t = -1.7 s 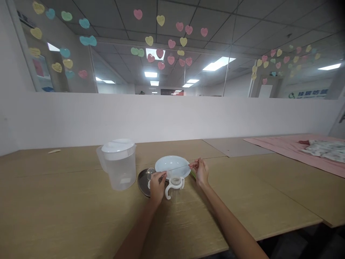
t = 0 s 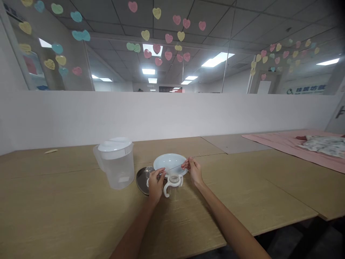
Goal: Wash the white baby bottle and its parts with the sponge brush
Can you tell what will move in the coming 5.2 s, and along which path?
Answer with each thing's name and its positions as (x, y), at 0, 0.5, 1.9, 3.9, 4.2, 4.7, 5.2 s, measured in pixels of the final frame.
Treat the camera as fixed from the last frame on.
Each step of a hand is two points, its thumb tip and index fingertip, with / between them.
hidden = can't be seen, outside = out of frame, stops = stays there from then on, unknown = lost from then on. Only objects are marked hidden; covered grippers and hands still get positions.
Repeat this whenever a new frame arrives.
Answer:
clear bottle straw: (168, 170) (168, 171) (172, 169) (176, 171) (176, 168) (174, 167) (172, 168)
right hand: (190, 157)/(186, 162) (184, 160)/(180, 165) (180, 162)/(176, 164) (184, 164)/(180, 164) (182, 166)/(180, 173) (178, 166)/(175, 167) (179, 168)/(177, 169)

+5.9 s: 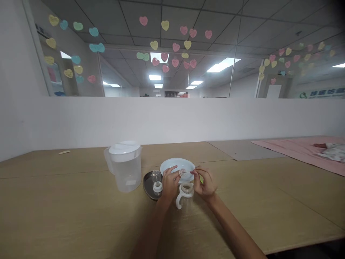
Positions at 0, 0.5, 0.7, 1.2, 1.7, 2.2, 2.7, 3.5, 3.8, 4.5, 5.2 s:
clear baby bottle with white handles: (186, 196) (186, 196) (186, 196) (186, 196) (186, 196) (179, 197) (177, 190) (177, 193) (179, 195) stops
clear bottle straw: (181, 173) (173, 172) (173, 173) (175, 174) (174, 171) (184, 177) (182, 173) (179, 169) (179, 176) hidden hidden
thin wire straw brush: (188, 172) (194, 160) (186, 167) (183, 169) (178, 171) (173, 174) stops
bottle nipple with white collar: (158, 186) (158, 186) (158, 186) (158, 186) (158, 186) (158, 186) (158, 186) (158, 186) (159, 185) (155, 180) (170, 186)
left hand: (180, 174)/(185, 173) (175, 173)/(177, 171) (173, 175)/(176, 173) (175, 175)/(175, 174) (166, 178)/(170, 176) (181, 204)/(178, 183) (177, 198)/(172, 178) (177, 198)/(173, 179) (160, 184)/(162, 178) (153, 178)/(153, 175) (167, 192)/(170, 188)
right hand: (195, 174)/(192, 173) (211, 149)/(209, 152) (195, 160)/(196, 162) (180, 171)/(178, 171) (180, 169)/(177, 170) (188, 174)/(183, 175) (184, 166)/(180, 163) (182, 163)/(183, 161) (178, 169)/(179, 164) (183, 182)/(174, 174) (170, 194)/(167, 180)

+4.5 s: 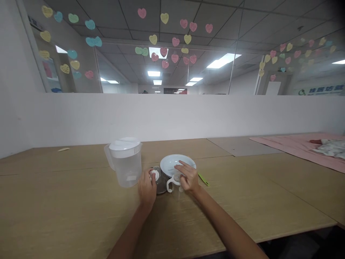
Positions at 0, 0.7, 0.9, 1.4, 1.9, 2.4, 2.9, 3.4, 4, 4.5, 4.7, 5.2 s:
clear baby bottle with white handles: (178, 187) (178, 187) (178, 187) (178, 187) (177, 185) (173, 186) (174, 187) (174, 185) (175, 186) (174, 186) (173, 186) (170, 186)
bottle nipple with white collar: (155, 175) (170, 181) (173, 180) (178, 178) (195, 167) (177, 175) stops
left hand: (154, 174)/(153, 171) (167, 186)/(170, 182) (171, 188)/(175, 186) (172, 190)/(177, 193) (178, 186)/(172, 170) (176, 186)/(171, 172) (177, 187)/(172, 174) (176, 187)/(173, 178) (177, 188)/(179, 181) (176, 187)/(173, 178) (176, 187)/(173, 175) (173, 188)/(172, 175)
right hand: (182, 177)/(174, 169) (170, 188)/(167, 175) (175, 179)/(170, 175) (178, 176)/(174, 173) (192, 171)/(192, 161) (175, 175)/(175, 172) (181, 175)/(177, 165) (183, 172)/(176, 169) (182, 169)/(175, 170) (183, 172)/(181, 170) (183, 174)/(181, 174) (175, 185)/(171, 185)

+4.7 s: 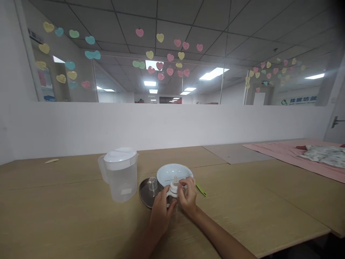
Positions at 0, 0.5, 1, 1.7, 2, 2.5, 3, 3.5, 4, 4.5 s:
clear bottle cap: (153, 184) (153, 184) (153, 184) (153, 184) (153, 184) (153, 184) (153, 184) (155, 183) (150, 183) (175, 180)
right hand: (181, 186)/(179, 186) (173, 198)/(170, 198) (177, 194)/(171, 192) (173, 199)/(167, 196) (176, 187)/(177, 176) (178, 186)/(176, 176) (172, 187)/(174, 184) (171, 187)/(173, 184) (171, 188)/(177, 174) (171, 188)/(181, 170)

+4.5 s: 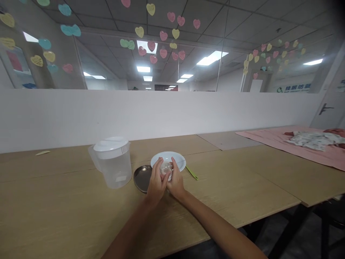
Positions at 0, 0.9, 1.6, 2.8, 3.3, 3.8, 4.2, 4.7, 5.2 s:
clear bottle cap: (167, 167) (166, 170) (167, 170) (171, 171) (177, 163) (175, 164) (175, 171) hidden hidden
left hand: (168, 172)/(164, 160) (167, 175)/(165, 164) (167, 176)/(165, 163) (171, 184)/(166, 168) (171, 183)/(166, 168) (171, 183)/(165, 168) (171, 184)/(166, 169) (169, 182)/(164, 166) (171, 183)/(163, 165)
right hand: (163, 174)/(172, 158) (163, 174)/(164, 163) (163, 174)/(165, 163) (170, 174)/(172, 162) (176, 169)/(181, 157) (176, 169)/(174, 158) (177, 169)/(171, 170) (166, 175)/(167, 167) (177, 166)/(174, 159)

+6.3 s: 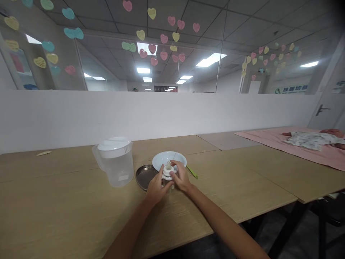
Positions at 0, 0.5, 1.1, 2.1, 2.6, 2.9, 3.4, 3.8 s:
bottle nipple with white collar: (168, 170) (167, 171) (171, 164) (188, 150) (182, 154) (177, 160) (176, 160) (171, 177)
left hand: (171, 181)/(163, 165) (171, 181)/(164, 166) (171, 180)/(164, 165) (172, 181)/(164, 165) (172, 181)/(165, 166) (172, 181)/(166, 166) (172, 181)/(166, 166) (170, 187)/(170, 177)
right hand: (172, 171)/(171, 162) (171, 173)/(169, 165) (170, 169)/(172, 158) (193, 150)/(186, 151) (183, 154)/(182, 154) (177, 161)/(176, 159) (174, 163)/(178, 156) (171, 186)/(168, 180)

